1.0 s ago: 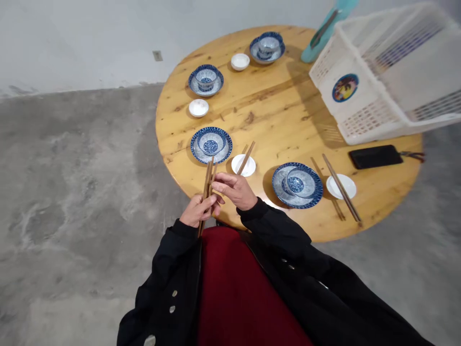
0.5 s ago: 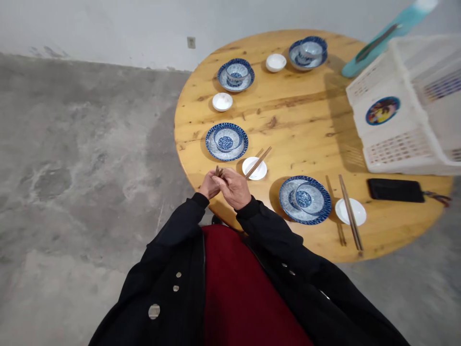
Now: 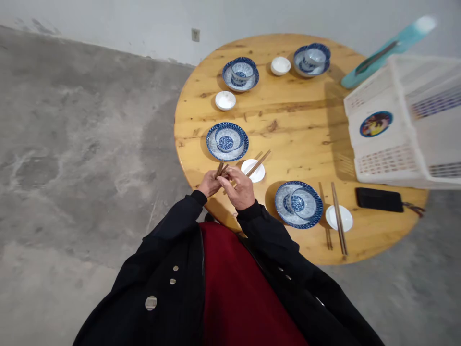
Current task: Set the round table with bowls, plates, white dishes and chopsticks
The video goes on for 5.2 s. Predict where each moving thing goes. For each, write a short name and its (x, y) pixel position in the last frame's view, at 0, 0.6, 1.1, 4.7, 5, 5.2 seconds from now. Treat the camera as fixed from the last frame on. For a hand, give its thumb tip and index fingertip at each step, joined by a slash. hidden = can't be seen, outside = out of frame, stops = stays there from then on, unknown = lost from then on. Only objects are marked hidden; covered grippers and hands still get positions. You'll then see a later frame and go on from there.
bunch of wooden chopsticks: (220, 173) (222, 172) (223, 171) (235, 181) (227, 182) (223, 183)
right hand: (219, 178)/(217, 175) (233, 165)/(229, 165) (225, 165)/(227, 165) (239, 178)/(230, 172) (244, 179)/(235, 178) (268, 177)/(259, 180)

